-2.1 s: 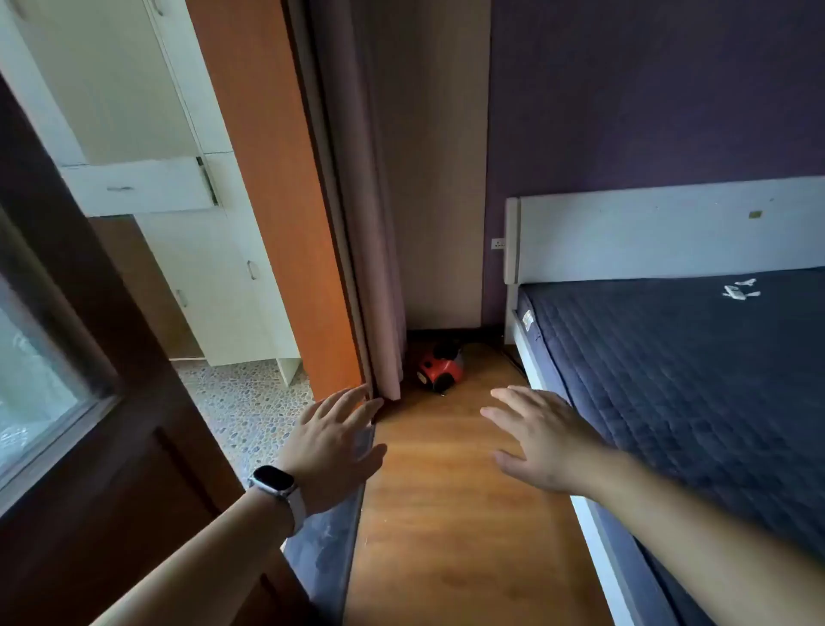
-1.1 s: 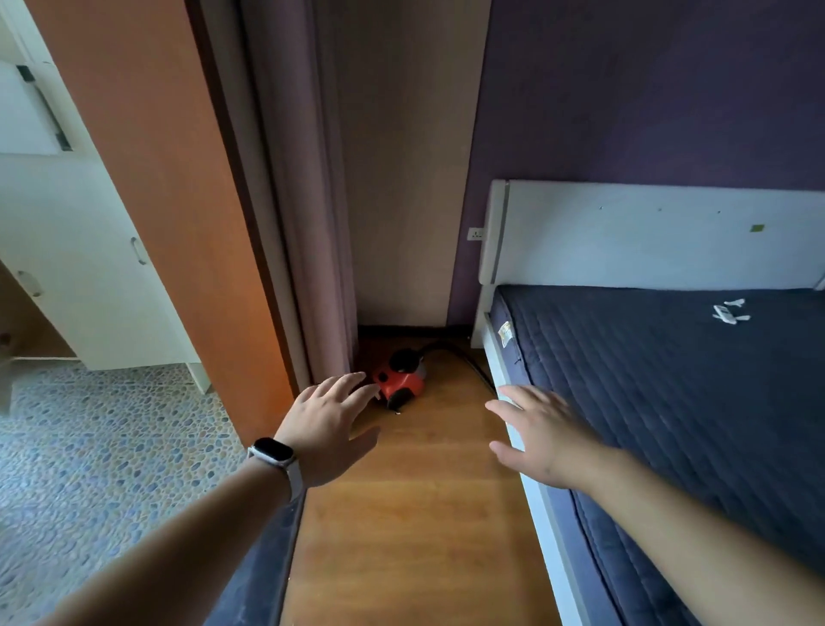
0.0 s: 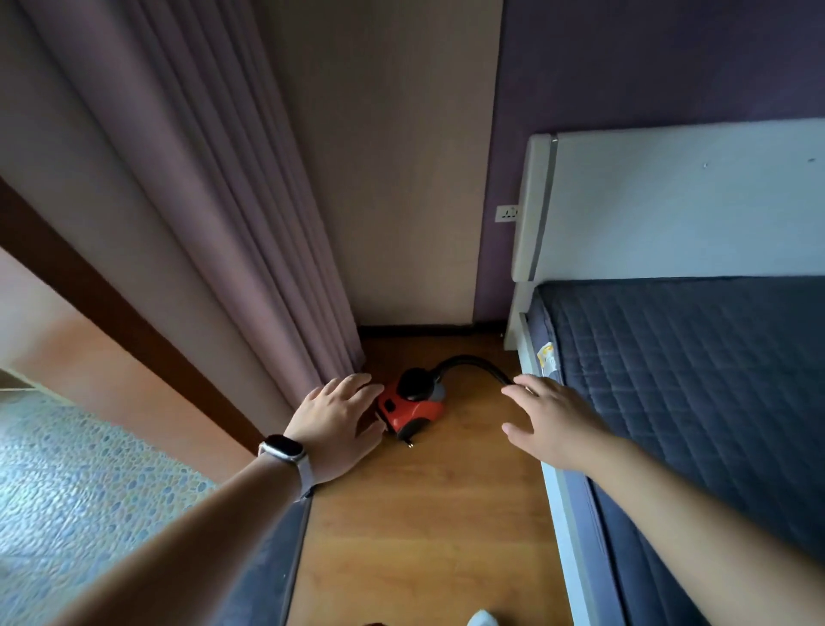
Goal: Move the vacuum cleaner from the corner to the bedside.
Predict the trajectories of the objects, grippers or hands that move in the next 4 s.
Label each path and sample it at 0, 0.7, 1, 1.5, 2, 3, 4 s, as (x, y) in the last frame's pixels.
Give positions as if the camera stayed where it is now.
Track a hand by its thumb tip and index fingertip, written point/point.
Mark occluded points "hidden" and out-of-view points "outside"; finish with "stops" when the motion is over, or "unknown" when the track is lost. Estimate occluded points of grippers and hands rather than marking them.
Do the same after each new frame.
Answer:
red canister vacuum cleaner with black hose: (411, 403) (411, 403) (411, 403) (411, 403) (411, 403) (413, 404) (432, 378)
left hand: (383, 419)/(381, 379) (407, 314)/(406, 304) (417, 311)/(416, 302) (430, 350)/(426, 343) (427, 378)/(418, 374) (427, 374)/(415, 379) (434, 345)/(429, 354)
right hand: (502, 422)/(503, 389) (495, 332)/(501, 319) (489, 327)/(494, 318) (483, 353)/(488, 344) (490, 379)/(499, 367) (496, 390)/(503, 388) (476, 340)/(480, 336)

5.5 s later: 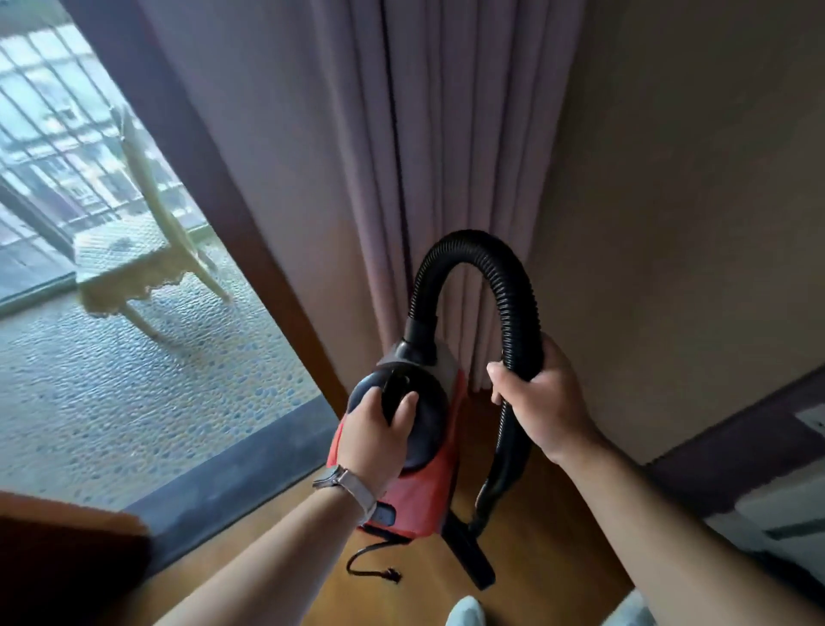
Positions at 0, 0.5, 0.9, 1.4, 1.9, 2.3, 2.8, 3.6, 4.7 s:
red canister vacuum cleaner with black hose: (400, 445) (182, 541) outside outside outside outside hidden hidden hidden
black power cord with plug: (389, 574) outside outside outside outside hidden hidden hidden hidden
left hand: (411, 389)/(394, 408) (145, 493)/(135, 509) outside outside outside unknown
right hand: (489, 367)/(503, 368) (208, 431)/(216, 423) outside outside outside outside unknown

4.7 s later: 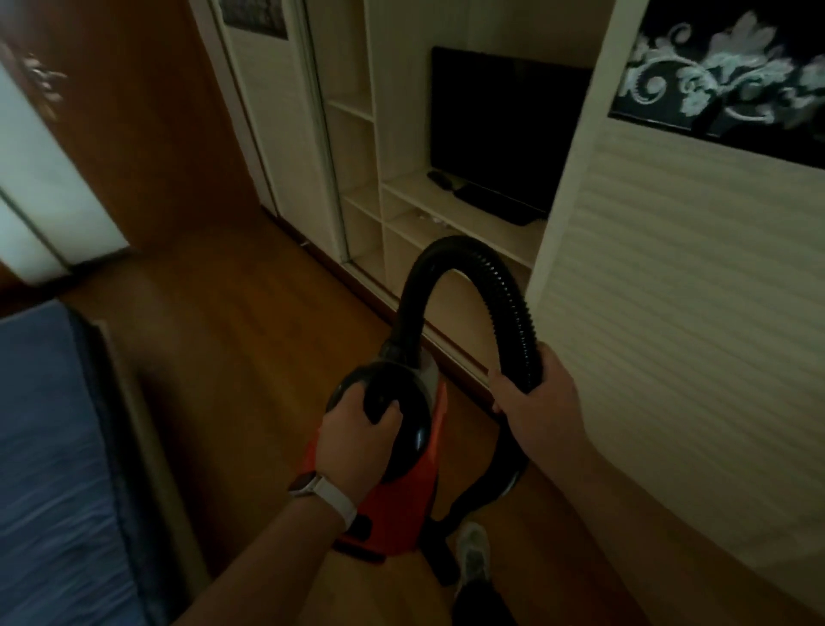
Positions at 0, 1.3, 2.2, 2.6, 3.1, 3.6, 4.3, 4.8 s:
red canister vacuum cleaner with black hose: (380, 454) (253, 231) (169, 167) (132, 161) (55, 144) (15, 146) outside outside
left hand: (394, 401)/(381, 413) (244, 219)/(242, 224) (153, 167)/(151, 163) (119, 160)/(115, 158) (53, 142)/(49, 144) outside outside outside
right hand: (488, 372)/(501, 371) (282, 178)/(286, 176) (186, 134)/(188, 130) (149, 127)/(151, 125) (79, 108)/(81, 105) (24, 115)/(26, 112) outside outside

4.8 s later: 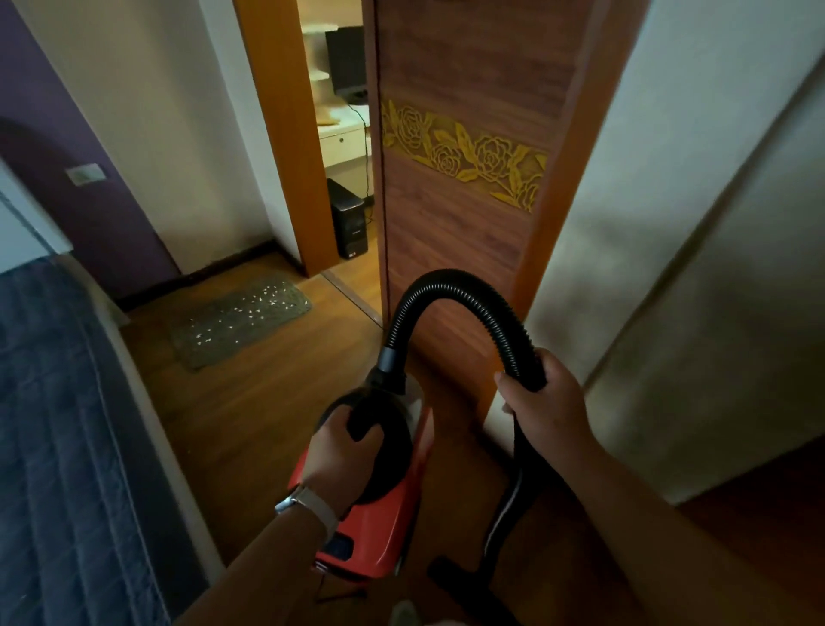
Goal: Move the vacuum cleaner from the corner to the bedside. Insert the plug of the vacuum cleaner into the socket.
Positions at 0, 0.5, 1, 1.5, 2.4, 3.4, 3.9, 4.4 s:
red canister vacuum cleaner with black hose: (369, 474) (320, 355) (298, 271) (235, 269) (143, 257) (167, 351) (184, 391) (184, 396)
left hand: (376, 424)/(367, 411) (312, 323)/(308, 323) (276, 251)/(272, 251) (222, 255)/(220, 256) (142, 247)/(139, 250) (162, 346)/(162, 348) (178, 380)/(177, 383) (173, 382)/(171, 385)
right hand: (496, 377)/(508, 373) (400, 258)/(407, 257) (346, 196)/(351, 193) (279, 190)/(284, 185) (199, 192)/(203, 187) (185, 297)/(187, 294) (201, 332)/(204, 327) (204, 335)/(205, 331)

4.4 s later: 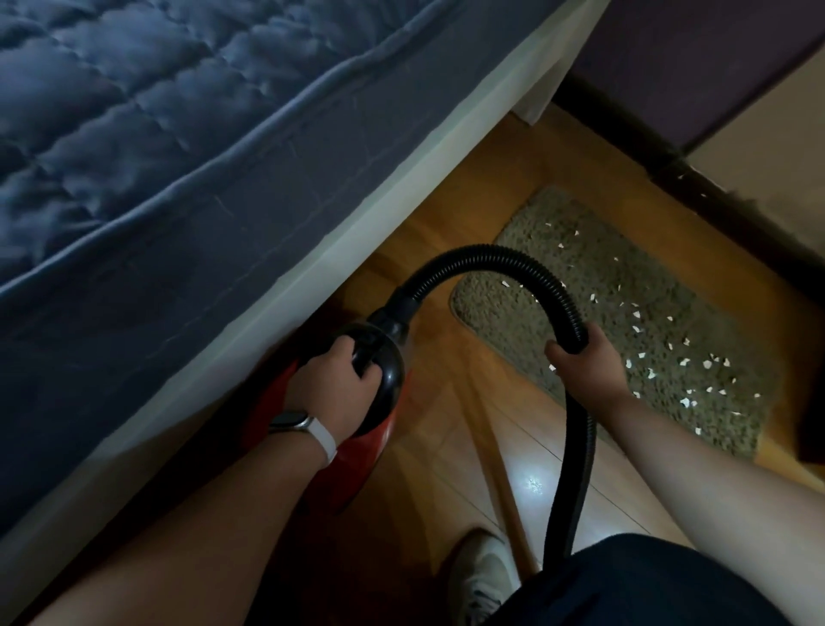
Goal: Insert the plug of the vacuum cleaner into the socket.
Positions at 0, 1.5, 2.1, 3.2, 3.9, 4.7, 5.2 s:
red canister vacuum cleaner with black hose: (335, 407) (353, 417) (340, 426) (346, 462) (342, 435) (349, 429) (348, 414)
black power cord with plug: hidden hidden (210, 564) (180, 605) outside (182, 540) (186, 615)
left hand: (367, 359)/(353, 365) (319, 391)/(300, 384) (246, 471)/(236, 475) (252, 443)/(257, 428) (275, 484)/(251, 519) (222, 430)/(233, 452) (265, 506)/(258, 529)
right hand: (550, 343)/(566, 338) (397, 389)/(385, 346) (340, 436)/(347, 397) (359, 459)/(388, 430) (349, 433)/(372, 411) (361, 425)/(382, 404) (354, 409)/(375, 384)

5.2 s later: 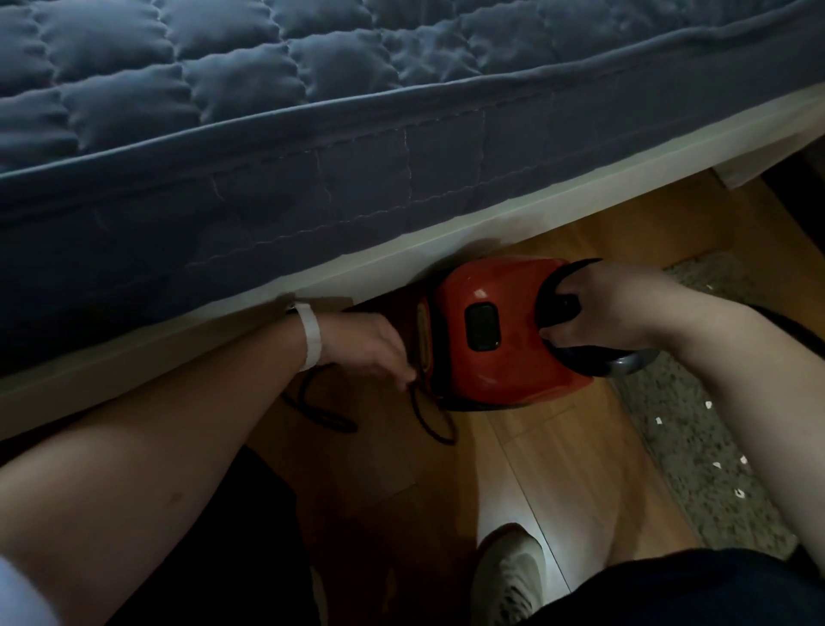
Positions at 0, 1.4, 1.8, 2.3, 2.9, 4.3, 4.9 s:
red canister vacuum cleaner with black hose: (522, 330) (562, 348) (560, 343) (536, 361) (537, 362) (549, 358) (547, 352)
black power cord with plug: (333, 419) (360, 453) (359, 451) (347, 436) (344, 440) (313, 426) (346, 438)
left hand: (417, 373)/(403, 389) (442, 439)/(428, 454) (393, 377)/(378, 386) (354, 348)/(345, 368) (406, 362)/(419, 336) (397, 311)/(390, 330) (391, 397)/(398, 407)
right hand: (536, 326)/(556, 317) (574, 347)/(601, 342) (580, 350)/(606, 348) (551, 364)/(573, 360) (565, 368)/(593, 359) (578, 366)/(601, 362) (553, 351)/(564, 345)

